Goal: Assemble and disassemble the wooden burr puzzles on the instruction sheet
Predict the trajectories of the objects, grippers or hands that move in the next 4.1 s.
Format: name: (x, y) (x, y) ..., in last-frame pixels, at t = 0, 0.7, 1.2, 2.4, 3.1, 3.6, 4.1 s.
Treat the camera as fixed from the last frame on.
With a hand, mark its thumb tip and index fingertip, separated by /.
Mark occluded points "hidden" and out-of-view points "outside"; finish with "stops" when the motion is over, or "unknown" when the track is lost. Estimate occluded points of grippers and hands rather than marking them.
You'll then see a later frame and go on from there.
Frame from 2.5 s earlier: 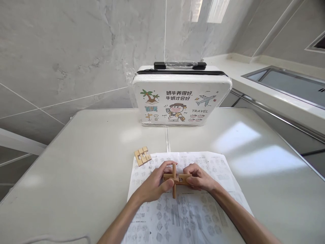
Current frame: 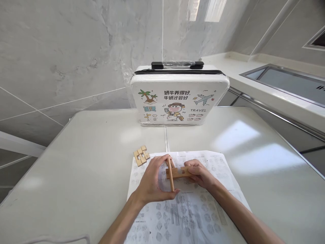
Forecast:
flat wooden plank with oval slot: (171, 174) (170, 175) (169, 175) (161, 169) (167, 170) stops
flat wooden plank with C-shaped notch: (180, 172) (183, 172) (183, 173) (186, 161) (181, 156) (178, 161) (176, 162)
left hand: (177, 192)/(171, 156) (175, 190)/(171, 158) (175, 192)/(172, 159) (171, 180)/(160, 153) (177, 182)/(169, 155) (175, 180)/(168, 156) (175, 180)/(168, 158)
right hand: (186, 170)/(195, 176) (189, 170)/(198, 175) (189, 170)/(198, 175) (193, 160)/(201, 172) (185, 159)/(195, 168) (183, 166)/(190, 173) (182, 168)/(185, 171)

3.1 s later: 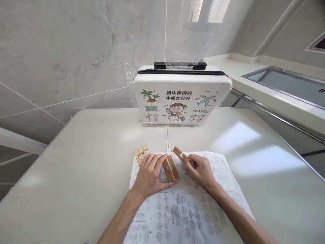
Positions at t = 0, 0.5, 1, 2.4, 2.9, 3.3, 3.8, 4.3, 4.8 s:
flat wooden plank with oval slot: (168, 170) (168, 170) (168, 171) (164, 180) (163, 182) (161, 182) (147, 177) stops
flat wooden plank with T-shaped slot: (173, 167) (173, 167) (173, 169) (169, 179) (166, 181) (164, 180) (155, 177) stops
flat wooden plank with C-shaped notch: (182, 157) (178, 161) (177, 162) (173, 178) (170, 179) (167, 178) (162, 174) stops
left hand: (178, 182)/(170, 155) (176, 180)/(169, 156) (176, 180)/(169, 158) (177, 184)/(177, 167) (173, 184)/(172, 173) (172, 183)/(171, 172) (133, 146)/(134, 146) (131, 144)/(131, 145) (130, 145)/(131, 146)
right hand: (186, 159)/(196, 168) (184, 166)/(191, 173) (183, 168)/(185, 171) (178, 173)/(174, 176) (179, 174)/(173, 174) (179, 174)/(174, 174) (179, 172)/(176, 174) stops

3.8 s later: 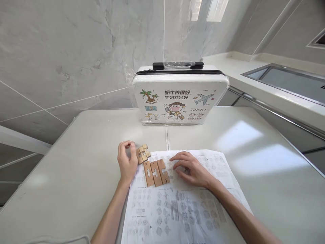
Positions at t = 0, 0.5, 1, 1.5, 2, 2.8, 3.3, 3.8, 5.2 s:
left hand: (133, 145)/(135, 145) (131, 143)/(131, 144) (131, 144)/(131, 145) (130, 144)/(131, 146) (130, 146)/(132, 148) (132, 145)/(132, 147) (133, 145)/(133, 146) (145, 151)/(140, 145) (149, 153)/(140, 145)

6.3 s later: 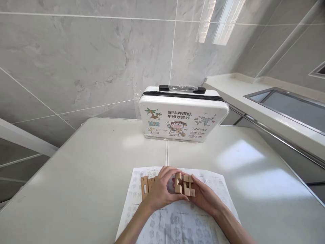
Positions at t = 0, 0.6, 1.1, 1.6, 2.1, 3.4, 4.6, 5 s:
small notched wooden block: (178, 183) (189, 189) (180, 181) (182, 182) (183, 185) (184, 183) (185, 187) (179, 180)
small notched wooden block: (186, 184) (199, 175) (197, 176) (199, 184) (197, 184) (183, 182) (183, 181) (178, 175)
small notched wooden block: (191, 186) (204, 177) (202, 178) (204, 190) (204, 192) (199, 180) stops
left hand: (191, 202)/(185, 173) (194, 206)/(189, 179) (188, 190)/(180, 170) (190, 196)/(183, 174) (192, 199)/(185, 173) (193, 197)/(183, 172) (192, 198)/(183, 177) (189, 191)/(177, 171)
right hand: (191, 173)/(179, 175) (204, 165)/(199, 167) (200, 168)/(195, 168) (201, 178)/(195, 177) (199, 177)/(191, 181) (190, 177)/(193, 184) (191, 174)/(191, 184) (199, 168)/(193, 177)

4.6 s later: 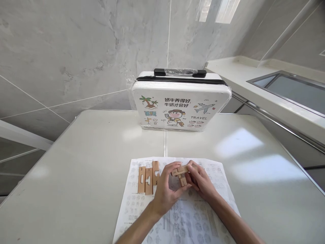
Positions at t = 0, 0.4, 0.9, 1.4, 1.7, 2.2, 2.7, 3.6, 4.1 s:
small notched wooden block: (182, 176) (176, 170) (176, 170) (171, 167) (169, 165) (170, 166) (171, 166) (178, 173) (180, 174)
small notched wooden block: (180, 171) (175, 166) (175, 165) (170, 161) (167, 160) (168, 161) (169, 162) (176, 166) (177, 170)
small notched wooden block: (194, 167) (195, 170) (190, 167) (186, 161) (182, 160) (183, 164) (183, 168) (183, 171) (183, 173)
left hand: (189, 187)/(180, 167) (186, 180)/(174, 161) (186, 179)/(173, 161) (181, 174)/(167, 159) (178, 171)/(164, 157) (178, 172)/(165, 157) (180, 173)/(168, 158) (184, 180)/(177, 163) (187, 183)/(182, 163)
right hand: (188, 164)/(189, 173) (196, 157)/(191, 166) (192, 162)/(183, 165) (189, 165)/(180, 159) (188, 166)/(181, 155) (189, 164)/(182, 164) (186, 167)/(181, 167) (186, 170)/(184, 169) (186, 171)/(184, 171)

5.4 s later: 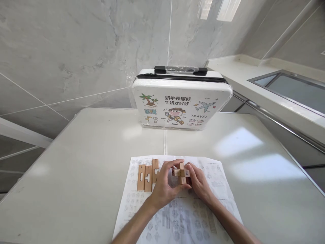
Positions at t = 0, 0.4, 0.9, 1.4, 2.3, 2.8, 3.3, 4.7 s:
flat wooden plank with oval slot: (141, 178) (141, 178) (141, 178) (141, 178) (141, 178) (141, 178) (139, 181) (131, 182)
small notched wooden block: (182, 174) (185, 172) (212, 162) (215, 162) stops
small notched wooden block: (182, 173) (184, 170) (211, 160) (214, 162) (216, 165) stops
small notched wooden block: (184, 173) (186, 171) (210, 163) (213, 164) (213, 167) stops
left hand: (191, 188)/(181, 162) (191, 189)/(180, 161) (193, 191)/(187, 169) (192, 191)/(188, 171) (193, 191)/(190, 172) (162, 193)/(158, 171) (148, 194)/(146, 181) (130, 187)/(132, 182)
right hand: (187, 164)/(189, 177) (191, 162)/(194, 176) (216, 160)/(221, 169) (220, 162)/(224, 169) (223, 180)/(223, 183) (200, 194)/(200, 197) (164, 187)/(158, 179) (161, 186)/(159, 178)

